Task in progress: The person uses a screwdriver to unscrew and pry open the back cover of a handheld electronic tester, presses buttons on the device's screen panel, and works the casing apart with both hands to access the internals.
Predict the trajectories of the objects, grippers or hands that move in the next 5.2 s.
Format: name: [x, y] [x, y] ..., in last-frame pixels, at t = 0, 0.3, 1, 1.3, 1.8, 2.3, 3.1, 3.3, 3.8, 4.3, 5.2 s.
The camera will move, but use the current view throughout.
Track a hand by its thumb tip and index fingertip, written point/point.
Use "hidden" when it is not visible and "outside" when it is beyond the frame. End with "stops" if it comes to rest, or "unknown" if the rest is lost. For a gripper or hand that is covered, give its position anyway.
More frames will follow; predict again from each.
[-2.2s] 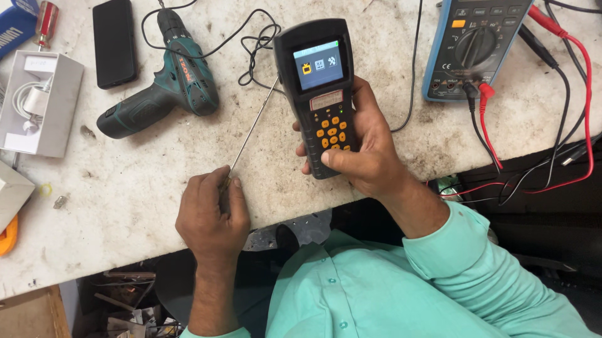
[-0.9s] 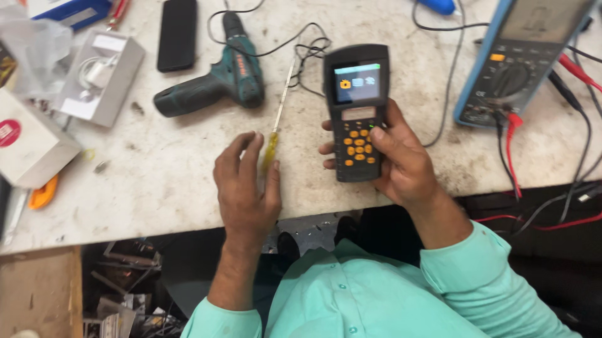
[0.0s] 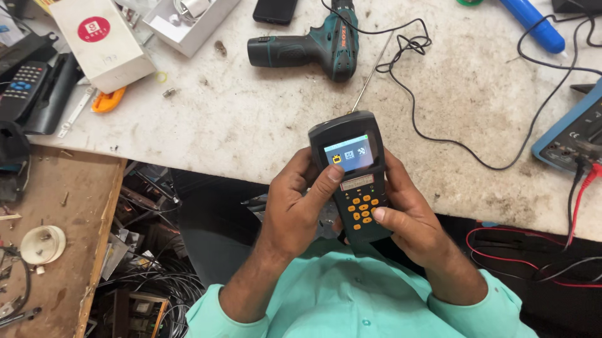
black handheld electronic tester: [355, 180] [349, 181] [396, 196] [397, 198] [442, 182] [466, 133] [441, 164] [439, 165] stops
yellow-handled screwdriver: [357, 100] [357, 100] [357, 100] [357, 100] [357, 100] [337, 99] [413, 140] [421, 124] [438, 90] [421, 92] [412, 120]
left hand: [335, 171]/[339, 151] [318, 179]/[320, 142] [372, 221]/[375, 187] [381, 220]/[382, 193] [353, 186]/[340, 157] [300, 126]/[293, 116] [387, 131]/[403, 93] [406, 129]/[424, 96] [406, 130]/[425, 104] [404, 132]/[427, 113] [418, 133]/[416, 111]
right hand: [380, 215]/[368, 147] [366, 219]/[369, 173] [418, 203]/[372, 183] [424, 205]/[369, 185] [462, 185]/[407, 153] [495, 126]/[529, 91] [387, 169]/[386, 146] [388, 161]/[386, 152] [386, 160]/[381, 148] [385, 161]/[390, 142] [389, 162]/[386, 151]

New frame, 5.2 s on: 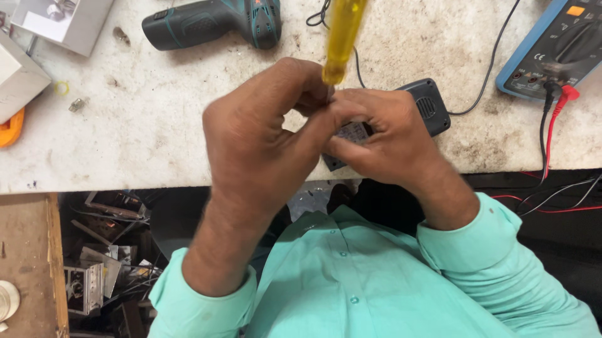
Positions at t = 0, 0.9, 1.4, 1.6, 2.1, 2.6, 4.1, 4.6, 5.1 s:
yellow-handled screwdriver: [332, 80] [299, 67] [317, 130] [314, 123] [319, 116] [326, 109] hidden [305, 114] [322, 124]
left hand: [343, 94]/[331, 68] [321, 104]/[298, 93] [319, 143]/[323, 125] [338, 143]/[290, 64] [326, 141]/[311, 69] [325, 127]/[333, 40] [329, 101]/[327, 61] [319, 93]/[310, 57] [308, 113]/[295, 99]
right hand: [333, 130]/[324, 119] [329, 153]/[326, 119] [339, 156]/[328, 115] [342, 153]/[327, 111] [339, 157]/[332, 116] [337, 160]/[331, 116] stops

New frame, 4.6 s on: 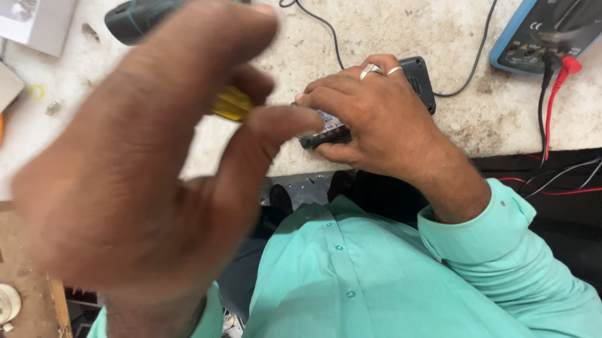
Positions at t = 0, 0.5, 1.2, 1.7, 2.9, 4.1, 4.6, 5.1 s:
black handheld electronic tester: [365, 103] [365, 102] [363, 103] [365, 104] [356, 105] [390, 80] [380, 83] [378, 77]
yellow-handled screwdriver: [240, 110] [265, 119] [268, 109] [282, 101] [107, 54] [216, 96] stops
left hand: [262, 84]/[228, 44] [257, 107]/[226, 93] [279, 97]/[248, 88] [276, 115]/[241, 119] [105, 74]/[63, 111] [335, 140]/[291, 76] [312, 152]/[286, 144] [311, 154]/[304, 139]
right hand: [318, 148]/[306, 104] [317, 148]/[308, 101] [318, 146]/[301, 98] [323, 151]/[297, 100] [342, 136]/[308, 86] [415, 117]/[391, 36] [414, 123]/[407, 46] [427, 115]/[441, 67]

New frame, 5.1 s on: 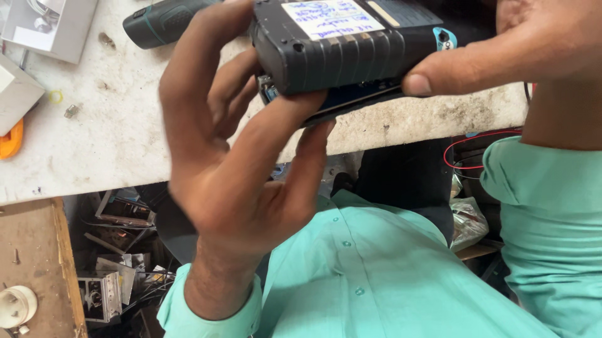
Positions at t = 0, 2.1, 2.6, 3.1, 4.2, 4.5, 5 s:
black handheld electronic tester: [381, 49] [384, 83] [376, 82] [379, 87] outside outside outside
left hand: [327, 114]/[323, 91] [362, 172]/[329, 95] [342, 142]/[320, 82] [350, 146]/[316, 83] [290, 115]/[194, 73] [278, 82]/[197, 13] [276, 86]/[243, 54]

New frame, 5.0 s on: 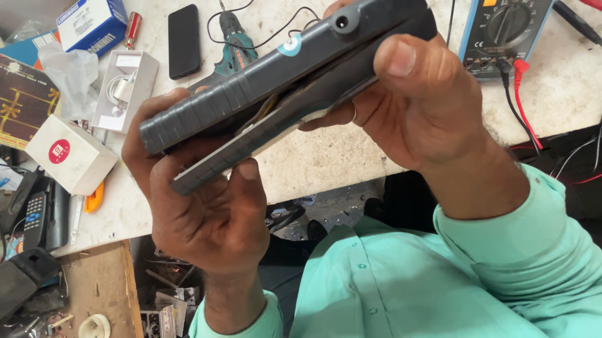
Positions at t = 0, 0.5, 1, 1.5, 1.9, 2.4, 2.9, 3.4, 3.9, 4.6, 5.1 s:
black handheld electronic tester: [293, 84] [296, 80] [288, 93] [340, 98] [368, 81] [393, 85] [389, 101] [387, 103] [376, 92] [369, 58] [394, 61]
left hand: [245, 160]/[227, 140] [234, 162]/[228, 135] [231, 171]/[228, 151] [292, 177]/[276, 154] [281, 185]/[250, 136] [266, 156]/[269, 144] [287, 166]/[302, 146] [321, 182]/[326, 159] [338, 174]/[331, 148] [304, 135]/[312, 109] [318, 157]/[306, 142]
right hand: [402, 50]/[342, 43] [399, 38]/[331, 59] [391, 48]/[326, 56] [373, 89]/[354, 22] [423, 58]/[373, 62] [469, 63]/[402, 34] [455, 89]/[391, 31] [458, 72]/[365, 35] [450, 46]/[355, 73] [391, 41]/[369, 31] [442, 51]/[378, 49]

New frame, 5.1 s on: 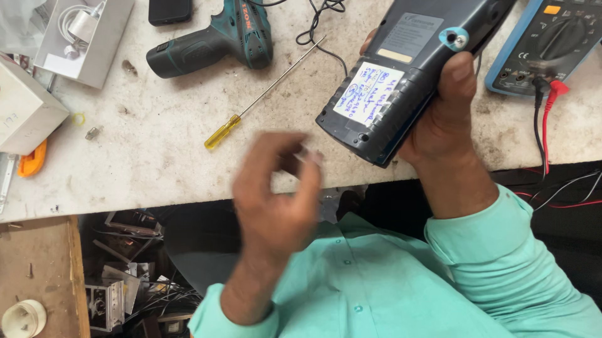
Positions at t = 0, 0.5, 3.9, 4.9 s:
black handheld electronic tester: [409, 66] [388, 74] [382, 92] [380, 87]
yellow-handled screwdriver: [251, 106] [182, 125] hidden [237, 117]
left hand: [307, 155]/[297, 137] [157, 143]/[141, 141] unknown
right hand: [466, 67]/[392, 47] [438, 60]/[377, 60] [405, 107]/[401, 126] [373, 121]/[374, 102]

